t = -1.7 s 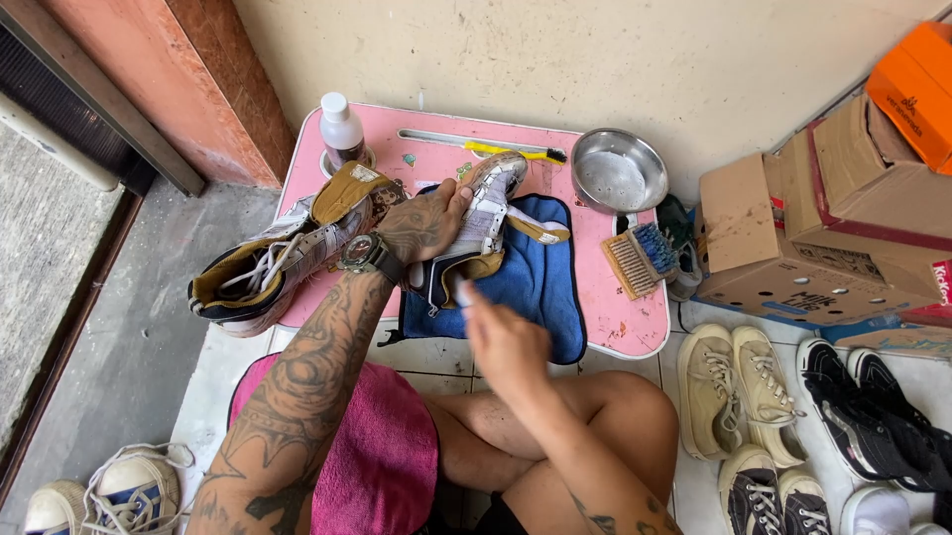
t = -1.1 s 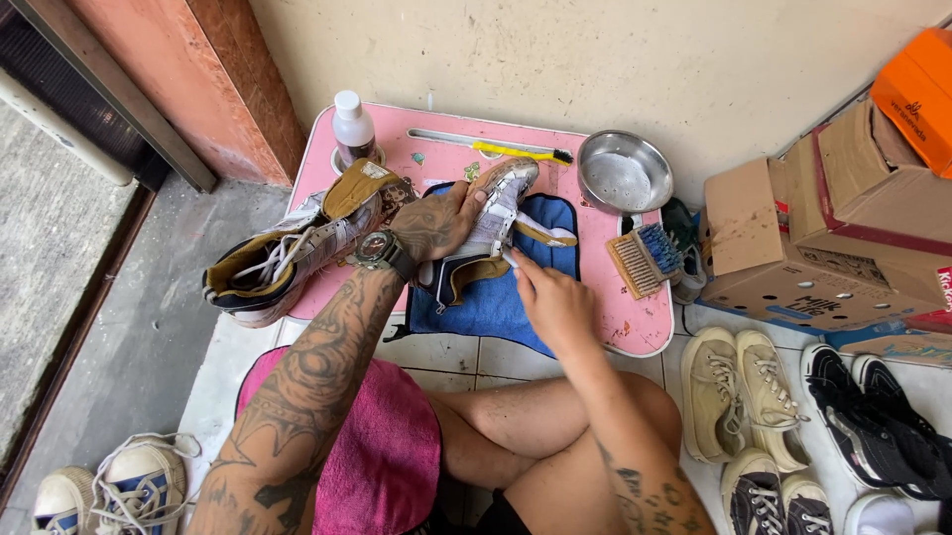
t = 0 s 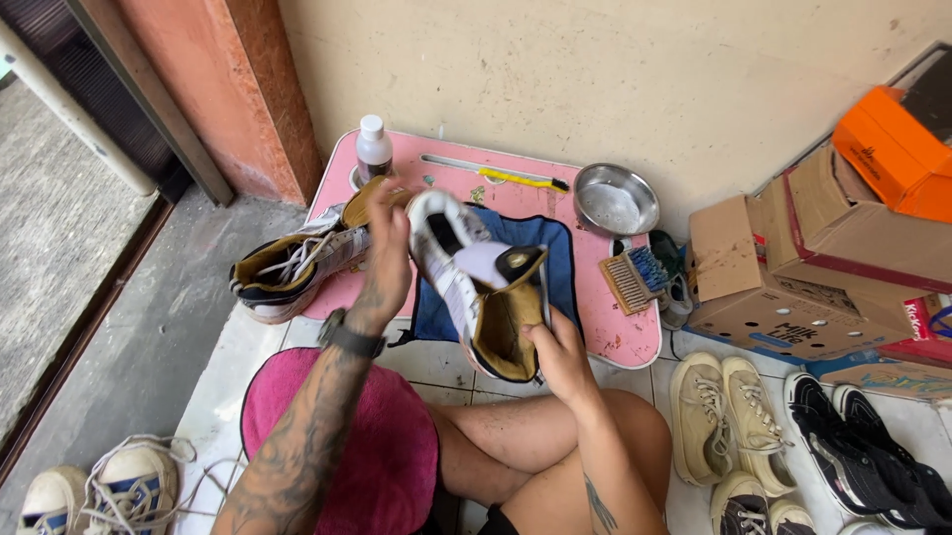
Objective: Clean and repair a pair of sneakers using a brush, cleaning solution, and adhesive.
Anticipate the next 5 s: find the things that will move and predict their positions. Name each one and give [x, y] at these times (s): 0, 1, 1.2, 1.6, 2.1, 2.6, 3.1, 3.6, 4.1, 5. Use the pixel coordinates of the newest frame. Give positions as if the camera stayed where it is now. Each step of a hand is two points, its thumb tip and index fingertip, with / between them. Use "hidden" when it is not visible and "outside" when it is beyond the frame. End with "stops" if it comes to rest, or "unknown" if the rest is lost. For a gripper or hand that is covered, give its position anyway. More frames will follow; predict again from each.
unlaced white and tan sneaker: [479, 285] [496, 225] [484, 224] [485, 237] [476, 235] [463, 246] [454, 244] [452, 249] stops
small white cleaning brush: [544, 297] [561, 191] [607, 184] [601, 203] [638, 181] [490, 259] [501, 240] [486, 256] [476, 277] [484, 269]
left hand: [400, 210]/[402, 176] [479, 264]/[495, 191] [489, 255]/[478, 197] [507, 273]/[488, 210] [504, 249]/[493, 211] [499, 229]/[492, 194] [491, 224]/[492, 193] [493, 224]/[493, 194] [497, 228]/[496, 194] [491, 233]/[495, 198]
right hand: [526, 323]/[521, 323] [529, 220]/[561, 206] [617, 196]/[624, 191] [614, 204]/[616, 209] [647, 193]/[651, 189] [495, 268]/[498, 260] [504, 246]/[500, 238] [503, 275]/[490, 259] [496, 301]/[483, 281] [505, 284]/[489, 269]

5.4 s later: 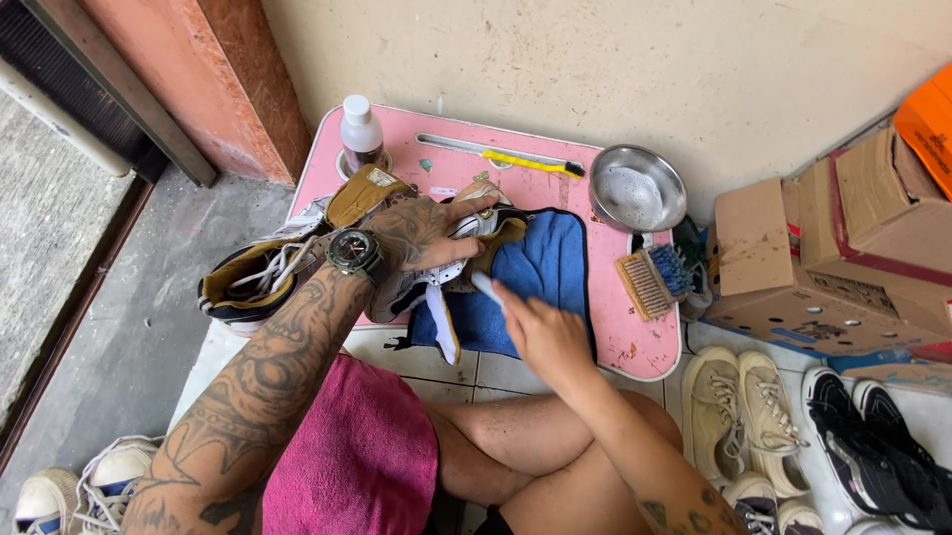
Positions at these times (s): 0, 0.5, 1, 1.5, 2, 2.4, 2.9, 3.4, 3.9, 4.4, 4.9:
small white cleaning brush: [486, 287] [494, 259] [492, 262] [490, 288] [484, 290] [478, 300] [495, 268] [487, 266] [491, 265] [477, 281] [485, 276]
left hand: [488, 246]/[496, 196] [492, 247]/[498, 201] [494, 248]/[499, 201] [491, 233]/[495, 191] [488, 245]/[495, 198] [489, 243]/[495, 192] [488, 247]/[499, 201] [489, 250]/[499, 201] [487, 252]/[499, 205] [486, 251]/[500, 207] [486, 257]/[497, 215]
right hand: [509, 313]/[492, 287] [505, 279]/[495, 258] [494, 277]/[488, 263] [506, 315]/[495, 291] [500, 313]/[485, 296] [497, 324]/[484, 308] [503, 290]/[497, 268] [491, 289]/[485, 265] [500, 286]/[492, 270] [488, 302]/[479, 285] [499, 294]/[491, 275]

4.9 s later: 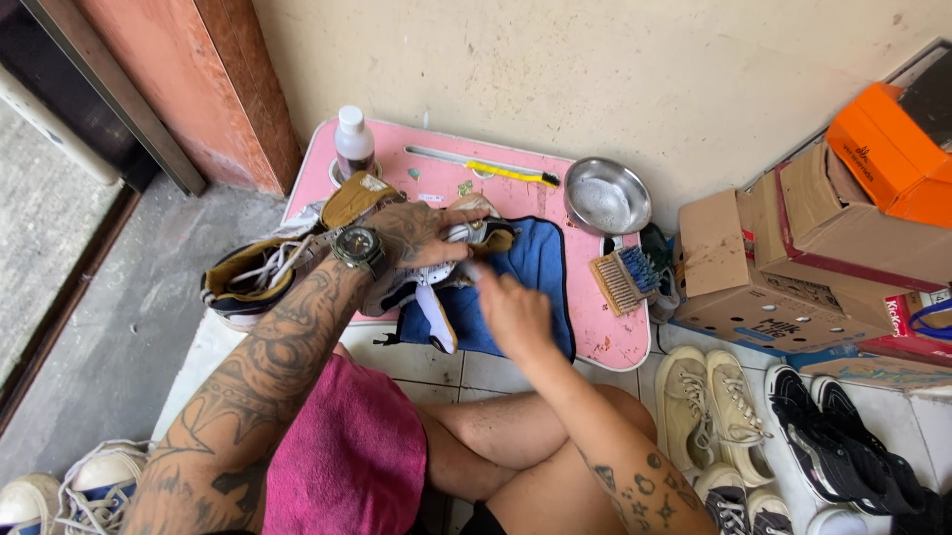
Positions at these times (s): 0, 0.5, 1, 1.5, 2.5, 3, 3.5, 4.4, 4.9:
unlaced white and tan sneaker: [440, 267] [452, 269] [459, 238] [457, 229] [443, 239] [453, 187] [479, 191] [472, 185] [477, 181]
small white cleaning brush: [472, 272] [488, 266] [490, 261] [502, 236] [458, 282] [494, 213] [592, 221] [506, 283] [590, 191]
left hand: [473, 249]/[482, 214] [481, 253]/[485, 212] [481, 246]/[488, 204] [478, 239]/[489, 194] [434, 350]/[363, 260] [418, 183]/[410, 147] [498, 149]/[490, 128] [494, 138]/[501, 141] [482, 141]/[491, 139]
right hand: [484, 289]/[476, 271] [497, 282]/[493, 261] [492, 273]/[492, 266] [505, 248]/[506, 241] [434, 302]/[458, 317] [466, 229]/[451, 242] [601, 247]/[588, 243] [524, 304]/[513, 287] [599, 199]/[600, 198]

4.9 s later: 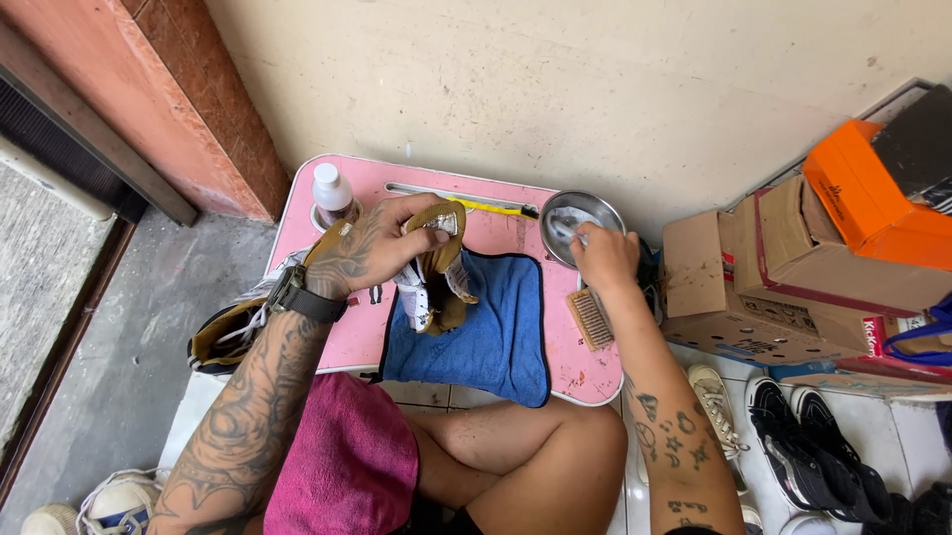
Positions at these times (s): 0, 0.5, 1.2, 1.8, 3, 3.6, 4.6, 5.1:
unlaced white and tan sneaker: [436, 273] [435, 268] [445, 275] [446, 286] [431, 264] [432, 270] [411, 263] [416, 263]
small white cleaning brush: [567, 230] [547, 246] [451, 325] [463, 332] [437, 300] [440, 315] [419, 314] [419, 322]
left hand: [439, 238]/[450, 231] [448, 219]/[460, 213] [461, 243]/[471, 224] [445, 240]/[451, 233] [448, 235]/[464, 206] [458, 252]/[471, 218] [416, 242]/[439, 205] [421, 240]/[442, 203]
right hand: [575, 240]/[577, 237] [560, 278]/[557, 250] [457, 334]/[447, 325] [470, 352]/[465, 332] [444, 317]/[441, 299] [449, 345]/[447, 324] [420, 330]/[416, 313] [421, 338]/[417, 316]

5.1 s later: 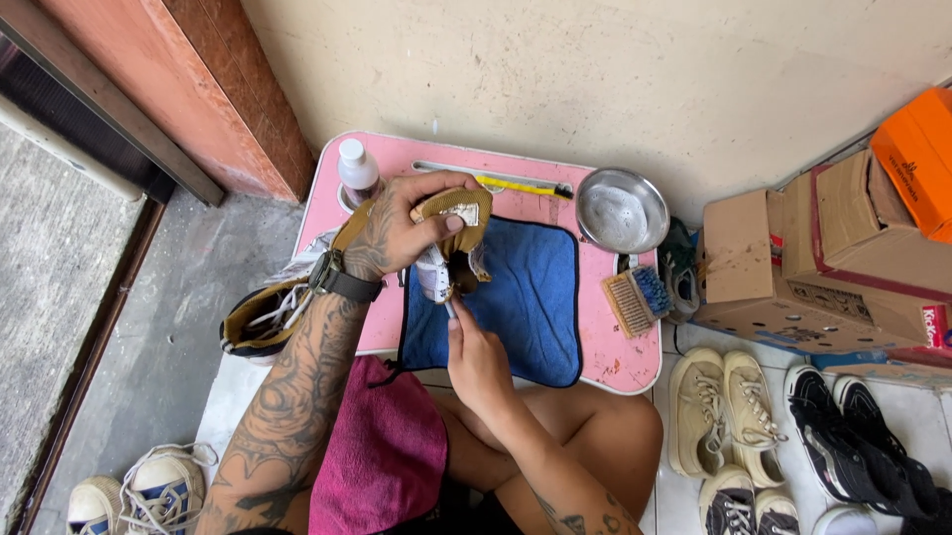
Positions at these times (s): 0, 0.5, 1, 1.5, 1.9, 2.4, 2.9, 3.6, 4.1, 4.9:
small white cleaning brush: [451, 308] [455, 304] [472, 293] [463, 288] [463, 288] [462, 288] [453, 308] [445, 309] [448, 314] [479, 295]
left hand: [459, 222]/[479, 182] [472, 225]/[487, 187] [482, 223]/[496, 189] [472, 211]/[488, 179] [489, 211]/[501, 180] [463, 206]/[480, 172] [436, 219]/[458, 178] [451, 235]/[468, 193] [451, 237]/[467, 193] [471, 227]/[480, 189]
right hand: [454, 323]/[448, 301] [455, 322]/[454, 304] [489, 327]/[478, 300] [470, 315]/[460, 298] [480, 306]/[479, 295] [470, 313]/[462, 295] [455, 322]/[448, 303] [456, 319]/[446, 298] [457, 322]/[450, 307] [483, 316]/[485, 290]

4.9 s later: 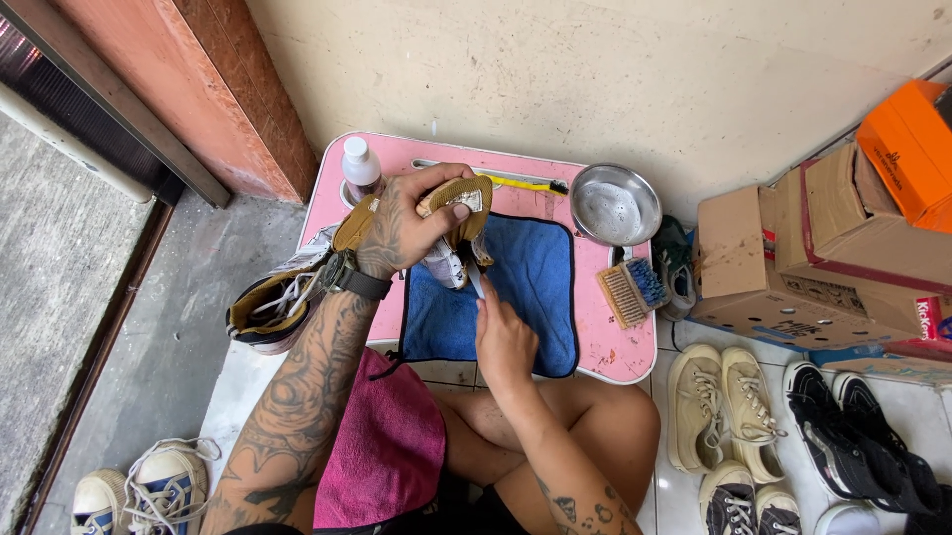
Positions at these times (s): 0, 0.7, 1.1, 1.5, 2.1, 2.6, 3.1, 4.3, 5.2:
unlaced white and tan sneaker: [457, 238] [455, 235] [451, 234] [443, 227] [445, 227] [443, 225] [436, 221] [449, 230] [439, 224]
small white cleaning brush: [476, 281] [464, 292] [540, 273] [544, 291] stops
pink cloth with gray backing: [381, 441] [381, 441] [381, 441] [381, 441] [458, 343] [449, 334] [445, 308] [434, 379] [369, 418]
left hand: [466, 211]/[475, 175] [465, 198]/[477, 162] [454, 198]/[466, 164] [435, 191]/[447, 156] [446, 197]/[465, 159] [441, 192]/[462, 159] [436, 191]/[450, 157] [445, 190]/[455, 158] [424, 179]/[440, 147]
right hand: [480, 303]/[483, 278] [469, 314]/[465, 298] [531, 298]/[550, 279] [431, 391]/[424, 397] [449, 290]/[453, 288] [411, 287]/[438, 276] [406, 310]/[421, 274] [449, 372]/[434, 375] [331, 437]/[336, 415]

